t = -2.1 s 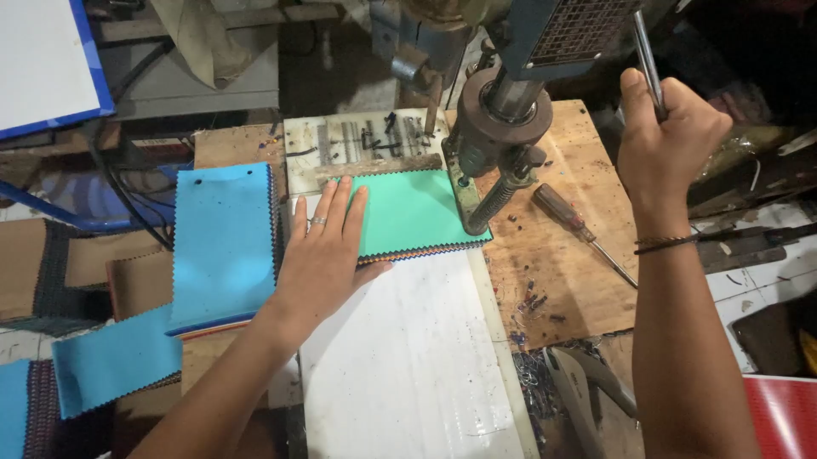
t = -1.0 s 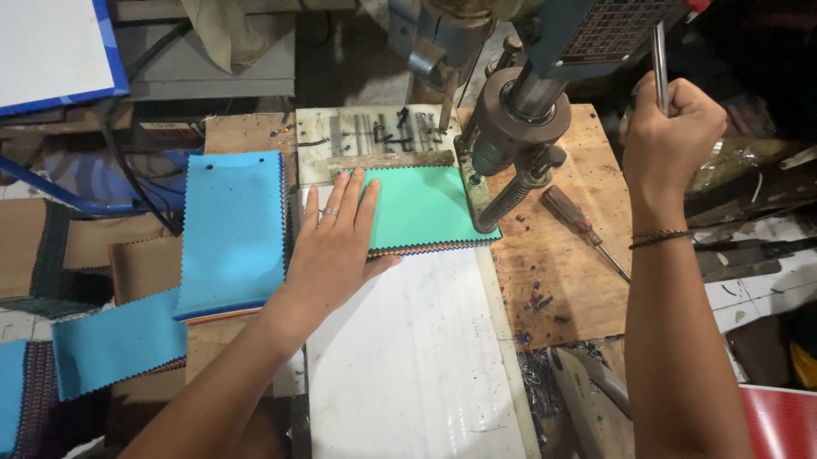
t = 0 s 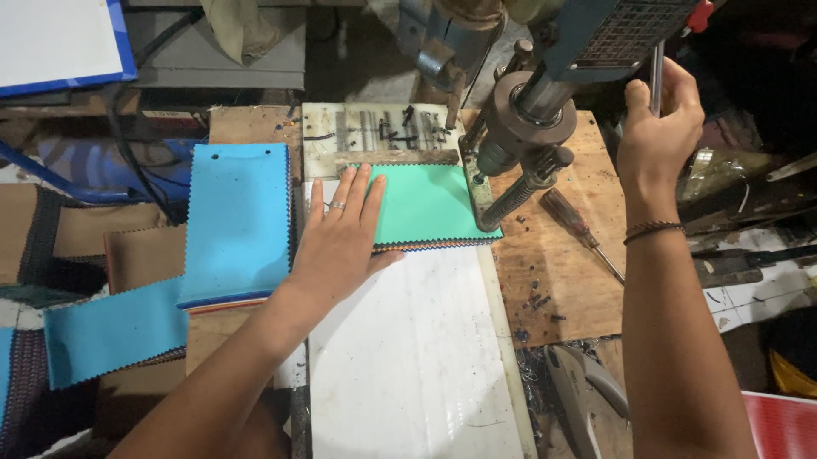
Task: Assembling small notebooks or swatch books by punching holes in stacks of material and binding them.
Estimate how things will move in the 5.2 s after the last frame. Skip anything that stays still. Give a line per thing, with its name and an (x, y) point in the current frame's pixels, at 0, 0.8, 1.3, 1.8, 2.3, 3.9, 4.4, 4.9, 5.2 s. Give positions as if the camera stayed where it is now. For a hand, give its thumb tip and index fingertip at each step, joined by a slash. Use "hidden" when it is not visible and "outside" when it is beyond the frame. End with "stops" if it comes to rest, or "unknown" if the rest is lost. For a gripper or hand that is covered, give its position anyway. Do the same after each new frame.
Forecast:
swatch stack with green and blue outer sheets: (412, 207) (414, 205) (414, 205) (414, 205) (414, 204) (418, 207) (417, 204) (412, 218) (405, 324)
drill press feed lever with red knobs: (657, 79) (651, 78) (647, 79) (643, 81) (639, 83) hidden (669, 108) stops
left hand: (402, 255)/(379, 178) (404, 255)/(381, 178) (405, 254)/(381, 177) (405, 254)/(381, 178) (406, 254)/(382, 177) (404, 255)/(386, 183) (402, 251)/(375, 178) (399, 269)/(381, 194) (380, 384)/(352, 307)
right hand: (637, 85)/(650, 62) (635, 79)/(618, 88) (635, 74)/(615, 84) (636, 74)/(616, 89) (634, 63)/(588, 99) unknown

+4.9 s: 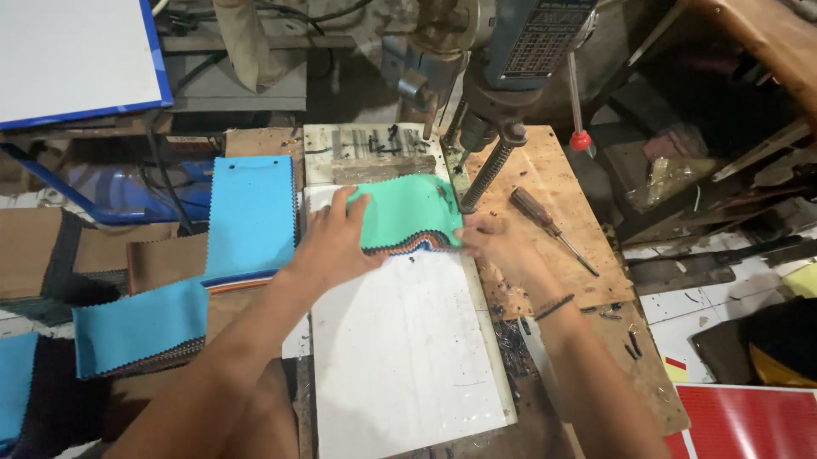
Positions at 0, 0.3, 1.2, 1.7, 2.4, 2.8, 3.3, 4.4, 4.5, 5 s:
swatch stack with green and blue outer sheets: (393, 214) (390, 301) (397, 358) (399, 357) (399, 356) (397, 352) (395, 364) stops
screwdriver with brown handle: (551, 228) (551, 228) (551, 228) (551, 228) (541, 228) (570, 221) (540, 333) (605, 357) (592, 286) (553, 297)
left hand: (385, 259)/(367, 197) (370, 355)/(344, 288) (426, 303)/(419, 297) (422, 304)/(416, 304) (424, 300)/(413, 285) (440, 295)/(417, 285) (445, 321)/(412, 310) (444, 305)/(437, 313) (439, 308)/(439, 307) (437, 310)/(440, 295)
right hand: (458, 238)/(459, 226) (477, 298)/(464, 287) (460, 287)/(458, 291) (451, 273)/(450, 279) (537, 237)/(545, 219) (555, 248)/(573, 211) (522, 338)/(514, 315) (558, 359)/(552, 329) (557, 306)/(581, 256) (472, 297)/(466, 280)

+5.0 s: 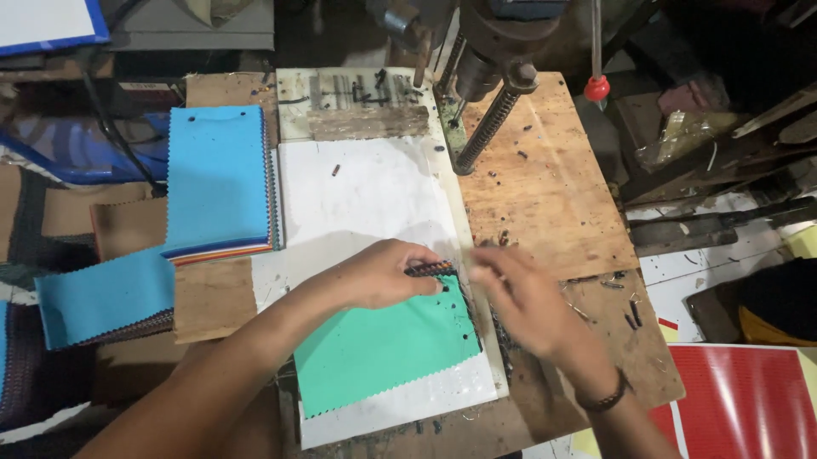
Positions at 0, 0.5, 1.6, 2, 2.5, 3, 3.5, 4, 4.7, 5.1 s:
swatch stack with green and blue outer sheets: (386, 342) (385, 342) (392, 374) (423, 377) (409, 328) (394, 350) (277, 209) (221, 153) (202, 166) (213, 169)
screwdriver with brown handle: (559, 269) (530, 273) stops
black binder clip: hidden hidden hidden hidden (426, 438) outside (249, 346) (209, 234) (187, 256) (194, 263)
left hand: (433, 286)/(437, 267) (435, 288)/(438, 269) (418, 425)/(407, 377) (391, 355)/(408, 324) (413, 408)/(353, 349) (345, 380)/(357, 363) (185, 250)/(214, 219) (160, 168)/(140, 157) (131, 194)/(112, 179) (189, 155)/(172, 120)
right hand: (473, 272)/(466, 251) (438, 301)/(444, 290) (508, 363)/(466, 366) (454, 411)/(435, 366) (433, 351)/(459, 323) (406, 382)/(407, 355) (234, 242)/(307, 193) (212, 174)/(242, 166) (194, 191)/(247, 171) (243, 214)/(277, 204)

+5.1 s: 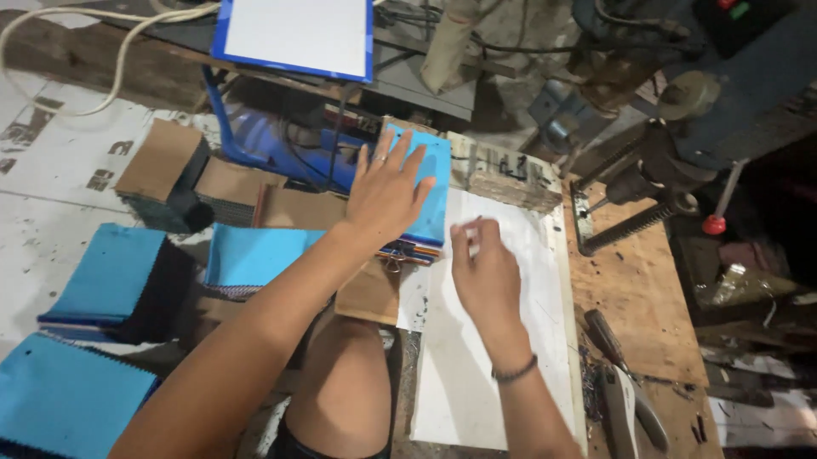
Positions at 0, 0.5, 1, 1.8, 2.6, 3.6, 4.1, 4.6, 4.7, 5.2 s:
black binder clip: (393, 252) (409, 250) (418, 253) (525, 390) (590, 415) hidden hidden hidden hidden hidden
left hand: (432, 177)/(422, 149) (452, 194)/(430, 159) (460, 194)/(434, 160) (452, 199)/(436, 159) (478, 207)/(478, 179) (469, 387)/(485, 371) (262, 340)/(253, 325) (279, 233)/(274, 221) (278, 236)/(274, 224) (295, 235)/(276, 214)
right hand: (454, 229)/(466, 230) (385, 260)/(371, 260) (400, 248)/(381, 269) (513, 408)/(504, 404) (579, 434)/(578, 444) unknown

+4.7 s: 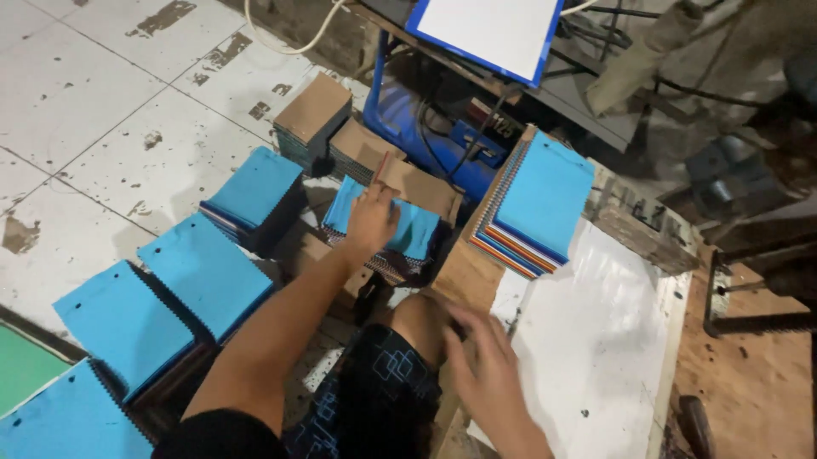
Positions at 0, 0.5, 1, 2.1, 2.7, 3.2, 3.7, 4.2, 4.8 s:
swatch stack with tan top sheet: (424, 191) (415, 180) (424, 195) (415, 157) outside (619, 415) (615, 410) (620, 416) (620, 419)
left hand: (396, 207)/(396, 195) (411, 210)/(398, 187) (411, 204)/(399, 181) (386, 207)/(363, 149) outside/(537, 436) (609, 435)/(578, 397) outside/(565, 457) outside/(570, 447) outside
right hand: (453, 334)/(451, 308) (424, 166)/(429, 172) (466, 194)/(464, 200) (425, 127)/(444, 125) (641, 445)/(614, 412) outside/(664, 454) outside outside outside

